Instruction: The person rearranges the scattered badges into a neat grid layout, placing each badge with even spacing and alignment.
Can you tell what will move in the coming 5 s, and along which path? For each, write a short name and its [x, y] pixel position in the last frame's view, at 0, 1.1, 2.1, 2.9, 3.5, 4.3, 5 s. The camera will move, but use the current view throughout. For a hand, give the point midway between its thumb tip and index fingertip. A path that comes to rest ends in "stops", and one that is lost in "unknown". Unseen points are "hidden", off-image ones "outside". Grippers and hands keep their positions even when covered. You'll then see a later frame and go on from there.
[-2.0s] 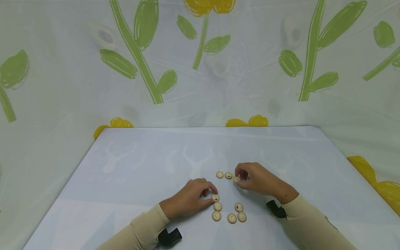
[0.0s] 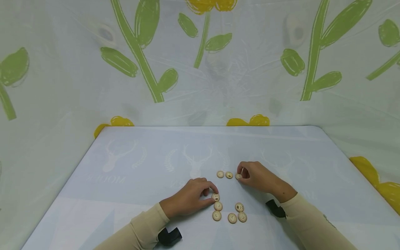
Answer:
right hand: [237, 178] [236, 177] [237, 177] [234, 183] [233, 191] [237, 206] [238, 209]

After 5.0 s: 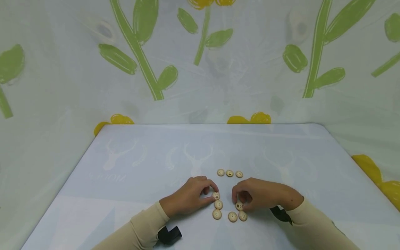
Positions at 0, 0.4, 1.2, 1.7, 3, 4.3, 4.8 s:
round wooden badge with dark mark: [239, 206] [240, 206] [239, 207] [239, 206] [239, 204] [239, 188] [240, 187]
right hand: [238, 208] [238, 208] [237, 209] [237, 209] [237, 207] [237, 192] [239, 190]

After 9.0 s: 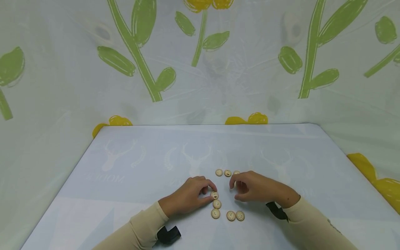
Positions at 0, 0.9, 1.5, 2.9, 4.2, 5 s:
round wooden badge: [231, 216] [231, 216] [231, 216] [231, 216] [229, 195] [230, 189]
right hand: [233, 196] [230, 212] [230, 217] [230, 217] [228, 198] [229, 190]

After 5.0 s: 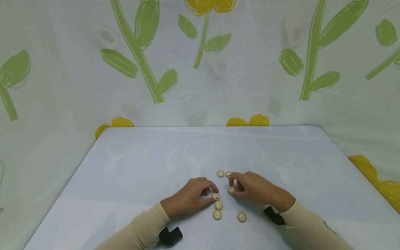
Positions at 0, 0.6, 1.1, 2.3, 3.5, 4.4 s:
right hand: [230, 191] [230, 189] [229, 188] [229, 186] [230, 191] [236, 210]

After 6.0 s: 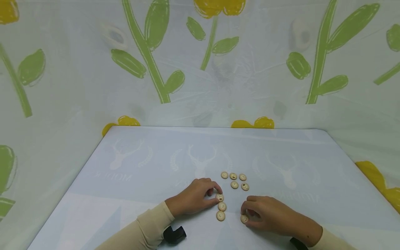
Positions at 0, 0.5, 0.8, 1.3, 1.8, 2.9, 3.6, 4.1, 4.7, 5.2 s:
round wooden badge: [244, 219] [242, 218] [240, 213] [238, 205] [238, 200] [227, 185] stops
right hand: [242, 223] [240, 220] [238, 215] [236, 208] [236, 202] [226, 187] stops

